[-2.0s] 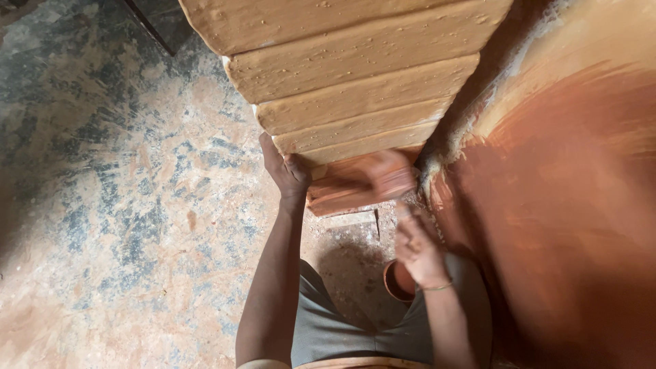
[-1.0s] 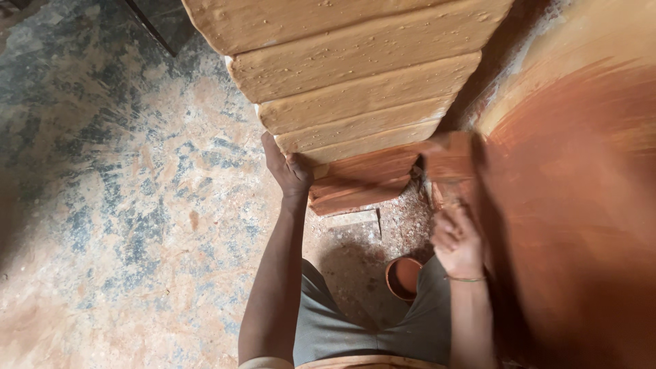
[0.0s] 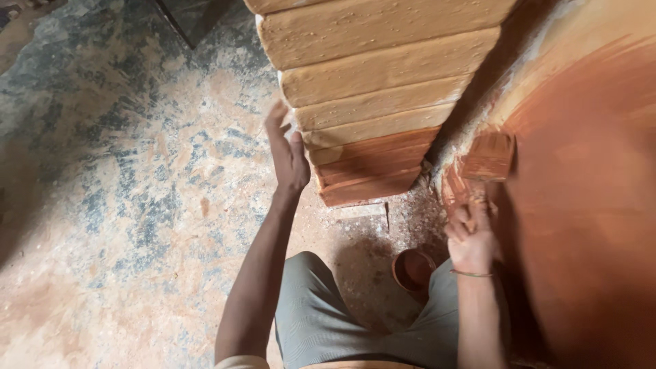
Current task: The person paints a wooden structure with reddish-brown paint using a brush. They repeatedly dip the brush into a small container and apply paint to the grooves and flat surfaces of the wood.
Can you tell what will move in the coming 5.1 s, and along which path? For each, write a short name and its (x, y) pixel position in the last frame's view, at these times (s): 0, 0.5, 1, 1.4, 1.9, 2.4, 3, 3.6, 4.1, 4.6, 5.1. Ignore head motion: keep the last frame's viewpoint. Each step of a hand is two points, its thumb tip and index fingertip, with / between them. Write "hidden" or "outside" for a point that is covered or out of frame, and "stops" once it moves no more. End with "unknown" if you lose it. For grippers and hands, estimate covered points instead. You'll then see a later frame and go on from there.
wide flat paintbrush: (484, 176) (298, 229) (426, 193) (307, 208) (422, 192) (301, 219) (402, 188) (362, 194) (348, 204) (417, 186) (321, 208)
left hand: (300, 129)/(284, 101) (320, 129)/(277, 90) stops
right hand: (482, 204)/(473, 203) (305, 242)/(305, 228) (422, 223)/(421, 213) (321, 236)/(321, 222) (416, 220)/(417, 210) (313, 242)/(309, 228) (400, 215)/(398, 211) (370, 219)/(364, 214) (357, 230)/(355, 216) (415, 213)/(411, 208) (339, 231)/(332, 224)

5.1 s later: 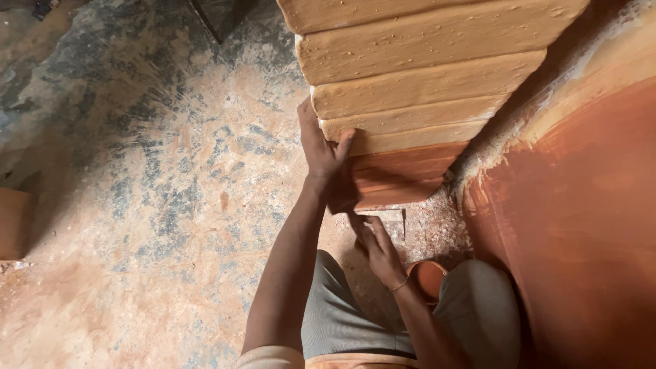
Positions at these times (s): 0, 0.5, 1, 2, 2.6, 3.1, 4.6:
wide flat paintbrush: (347, 208) (492, 203) (339, 207) (360, 199) (432, 190) (423, 189) (348, 208)
right hand: (365, 232)/(358, 225) (480, 229)/(481, 221) (358, 239)/(356, 228) (373, 230)/(368, 221) (424, 216)/(429, 206) (432, 220)/(429, 208) (366, 241)/(362, 227)

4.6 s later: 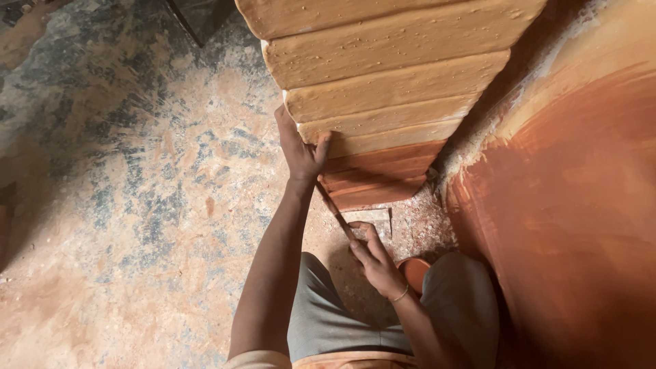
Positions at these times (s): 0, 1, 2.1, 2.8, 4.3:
wide flat paintbrush: (333, 209) (336, 211) (445, 207) (436, 208) (453, 271)
left hand: (331, 130)/(298, 98) (334, 132)/(300, 99) (334, 133)/(301, 99) (335, 133)/(301, 97) (328, 136)/(320, 122)
right hand: (351, 241)/(347, 228) (353, 245)/(350, 226) (429, 225)/(437, 218) (428, 225)/(432, 221) (484, 288)/(477, 276)

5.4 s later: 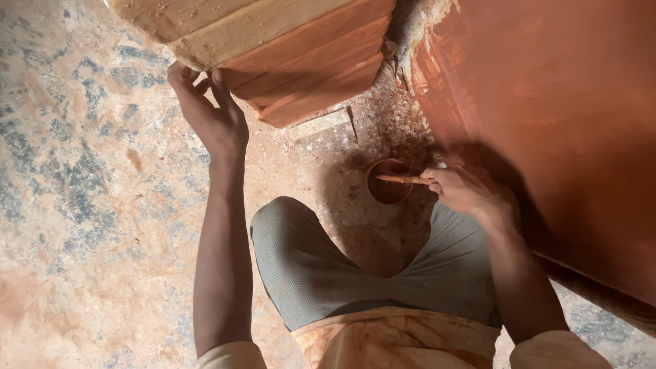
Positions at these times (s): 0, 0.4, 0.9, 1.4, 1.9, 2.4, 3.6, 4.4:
wide flat paintbrush: (408, 179) (409, 181) (407, 164) (318, 90) (390, 84) (287, 135) (384, 81) (308, 109)
left hand: (214, 68)/(200, 57) (217, 68)/(201, 58) (198, 60)/(154, 27) (111, 35)/outside (97, 32)/outside (92, 26)/outside (80, 21)/outside (88, 18)/outside
right hand: (436, 188)/(429, 184) (443, 185)/(434, 182) (436, 175)/(429, 163) (367, 132)/(349, 108) (391, 116)/(399, 95) (316, 169)/(308, 154) (405, 127)/(402, 121) (341, 153)/(334, 134)

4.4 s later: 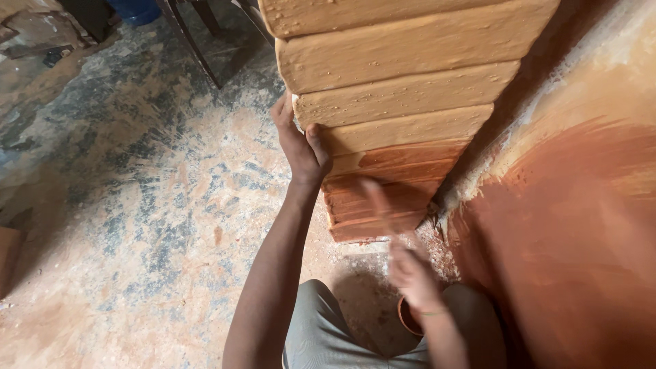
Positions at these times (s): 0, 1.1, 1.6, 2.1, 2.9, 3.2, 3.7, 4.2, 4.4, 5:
wide flat paintbrush: (382, 210) (488, 209) (331, 232) (474, 212) (489, 210) (350, 225) (485, 208) (324, 240) (383, 205) (373, 226)
right hand: (398, 251)/(396, 235) (486, 240)/(486, 236) (353, 267)/(349, 250) (461, 241)/(466, 230) (473, 231)/(477, 227) (363, 258)/(361, 244) (474, 233)/(478, 223) (341, 264)/(340, 236) (393, 237)/(388, 222) (381, 257)/(378, 242)

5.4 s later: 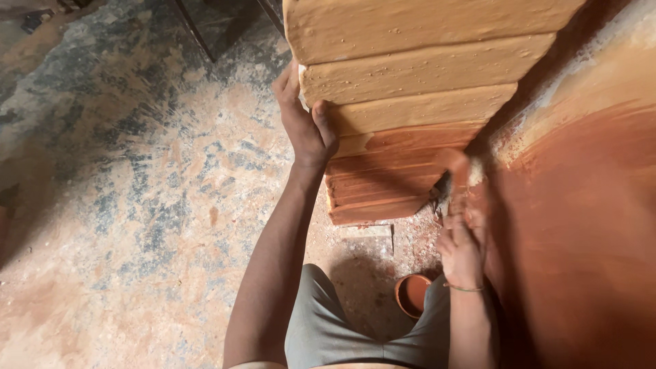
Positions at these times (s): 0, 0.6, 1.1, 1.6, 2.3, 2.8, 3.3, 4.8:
wide flat paintbrush: (456, 184) (337, 220) (438, 197) (419, 204) (369, 222) (401, 216) (468, 206) (368, 188)
right hand: (458, 217)/(461, 204) (357, 252)/(352, 236) (428, 225)/(432, 210) (415, 234)/(417, 221) (383, 242)/(378, 226) (396, 237)/(402, 224) (447, 228)/(462, 216) (383, 223)/(377, 203)

